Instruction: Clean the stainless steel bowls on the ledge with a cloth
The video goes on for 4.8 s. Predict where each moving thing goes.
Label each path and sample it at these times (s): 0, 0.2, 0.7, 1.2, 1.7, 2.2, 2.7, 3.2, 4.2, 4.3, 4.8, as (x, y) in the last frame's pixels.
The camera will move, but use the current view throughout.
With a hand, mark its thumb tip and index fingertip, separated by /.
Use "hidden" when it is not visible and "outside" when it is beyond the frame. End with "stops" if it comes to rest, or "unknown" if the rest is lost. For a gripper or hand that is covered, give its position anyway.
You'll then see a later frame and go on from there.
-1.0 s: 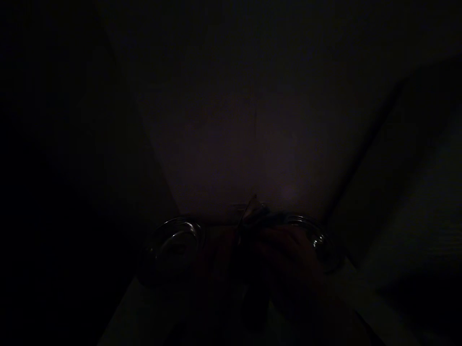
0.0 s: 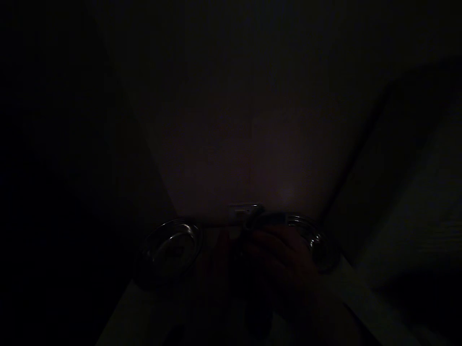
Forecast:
small stainless steel bowl: (249, 253) (251, 253) (253, 256) (255, 259) (255, 262) (254, 261) (252, 260) (254, 261) (251, 257) (245, 254) (249, 255)
dark cleaning cloth: (260, 274) (267, 272) (271, 273) (277, 271) (281, 272) (277, 275) (267, 278) (275, 277) (269, 279) (260, 234) (264, 272)
left hand: (233, 235)/(235, 228) (235, 236)/(236, 229) (235, 238)/(237, 231) (233, 236)/(234, 230) (238, 238)/(244, 254) (237, 234)/(246, 253) (233, 231)/(246, 258) (236, 234)/(247, 252) (233, 236)/(234, 242) (229, 233)/(229, 232) (232, 233)/(231, 232)
right hand: (256, 256)/(244, 244) (267, 240)/(254, 229) (267, 240)/(256, 228) (275, 228)/(262, 219) (278, 224)/(267, 217) (270, 234)/(260, 223) (268, 247)/(255, 236) (267, 236)/(256, 228) (257, 258)/(247, 248) (251, 269)/(242, 260) (263, 250)/(252, 239)

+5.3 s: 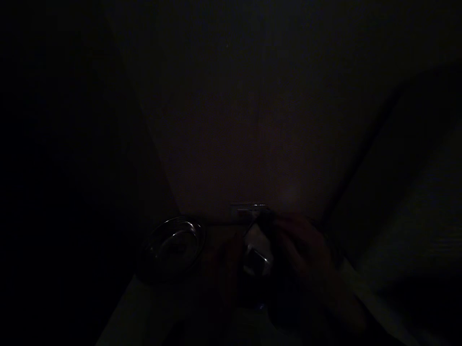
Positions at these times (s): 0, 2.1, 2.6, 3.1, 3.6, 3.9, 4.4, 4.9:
small stainless steel bowl: (256, 259) (244, 248) (244, 245) (239, 236) (239, 228) (243, 229) (249, 237) (250, 239)
dark cleaning cloth: (284, 273) (266, 254) (276, 254) (260, 259) (260, 255) (255, 261) (263, 267) (263, 272)
left hand: (241, 242)/(239, 247) (219, 223)/(223, 218) (221, 222)/(224, 214) (224, 228)/(226, 231) (221, 222)/(229, 224) (222, 223)/(231, 230) (231, 232)/(234, 238) (233, 233)/(239, 248)
right hand: (277, 232)/(264, 227) (264, 260)/(252, 247) (295, 222)/(287, 212) (266, 250)/(256, 238) (258, 261)/(248, 249) (260, 253)/(252, 232) (268, 249)/(259, 233) (267, 259)/(255, 246)

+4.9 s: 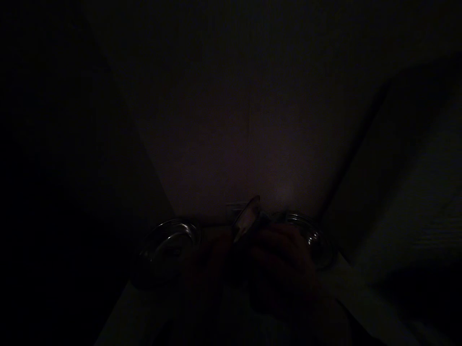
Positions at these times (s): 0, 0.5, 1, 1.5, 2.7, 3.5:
small stainless steel bowl: (246, 238) (249, 246) (247, 247) (248, 253) (247, 251) (249, 249)
dark cleaning cloth: (260, 271) (263, 268) (264, 278) (264, 281) (271, 273) (263, 266)
left hand: (229, 233)/(235, 248) (236, 234)/(239, 248) (231, 235)/(236, 245) (235, 240)/(240, 251) (227, 236)/(229, 235) (234, 237)/(237, 244)
right hand: (263, 258)/(251, 245) (270, 238)/(258, 227) (261, 250)/(249, 238) (257, 255)/(245, 242) (260, 253)/(248, 241) (261, 244)/(250, 228)

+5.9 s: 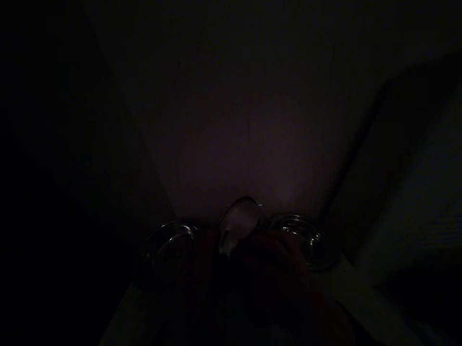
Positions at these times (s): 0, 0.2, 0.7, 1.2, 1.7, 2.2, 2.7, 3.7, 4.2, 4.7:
small stainless steel bowl: hidden (241, 244) (237, 244) (235, 236) (234, 229) (238, 225) (239, 229) (246, 244) (250, 246) (245, 246)
dark cleaning cloth: (258, 275) (264, 266) (265, 268) (257, 256) (254, 247) (255, 267) (249, 270) (257, 270) (264, 272) (263, 279)
right hand: (255, 264)/(242, 250) (269, 240)/(258, 226) (274, 230)/(265, 214) (250, 265)/(237, 250) (248, 273)/(232, 262) (257, 258)/(247, 239) (253, 268)/(239, 254) (263, 251)/(252, 238) (270, 240)/(258, 227) (259, 262)/(247, 244)

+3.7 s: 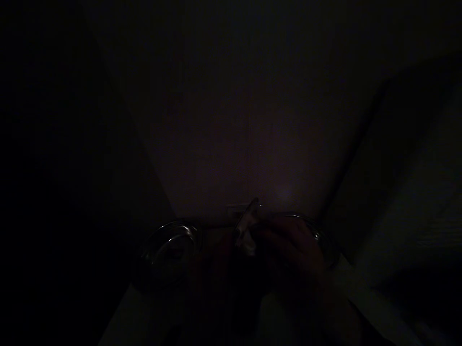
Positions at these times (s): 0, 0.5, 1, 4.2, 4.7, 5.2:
dark cleaning cloth: (258, 269) (265, 271) (265, 278) (265, 264) (266, 262) (257, 267)
left hand: (234, 249)/(232, 248) (228, 244)/(231, 246) (222, 237)/(225, 226) unknown
right hand: (264, 250)/(253, 237) (271, 239)/(259, 226) (261, 261)/(248, 243) (252, 271)/(241, 258) (265, 256)/(251, 234) (247, 274)/(233, 273)

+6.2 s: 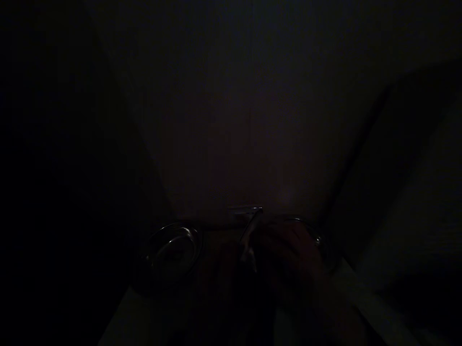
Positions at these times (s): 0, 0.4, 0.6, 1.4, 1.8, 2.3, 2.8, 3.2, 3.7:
small stainless steel bowl: (250, 255) (254, 258) (252, 258) (252, 260) (252, 261) (253, 266) (252, 267) (253, 269) (253, 272)
dark cleaning cloth: (266, 275) (268, 281) (263, 288) (262, 281) (269, 279) (268, 292) (271, 282) (273, 279) (276, 280)
left hand: (234, 241)/(241, 248) (238, 241)/(238, 230) (239, 243)/(240, 231) unknown
right hand: (263, 256)/(252, 243) (262, 264)/(247, 248) (259, 268)/(244, 255) (257, 276)/(242, 255) (265, 257)/(251, 241) (263, 261)/(248, 247) (265, 252)/(251, 240) (265, 246)/(253, 236) (269, 239)/(258, 231)

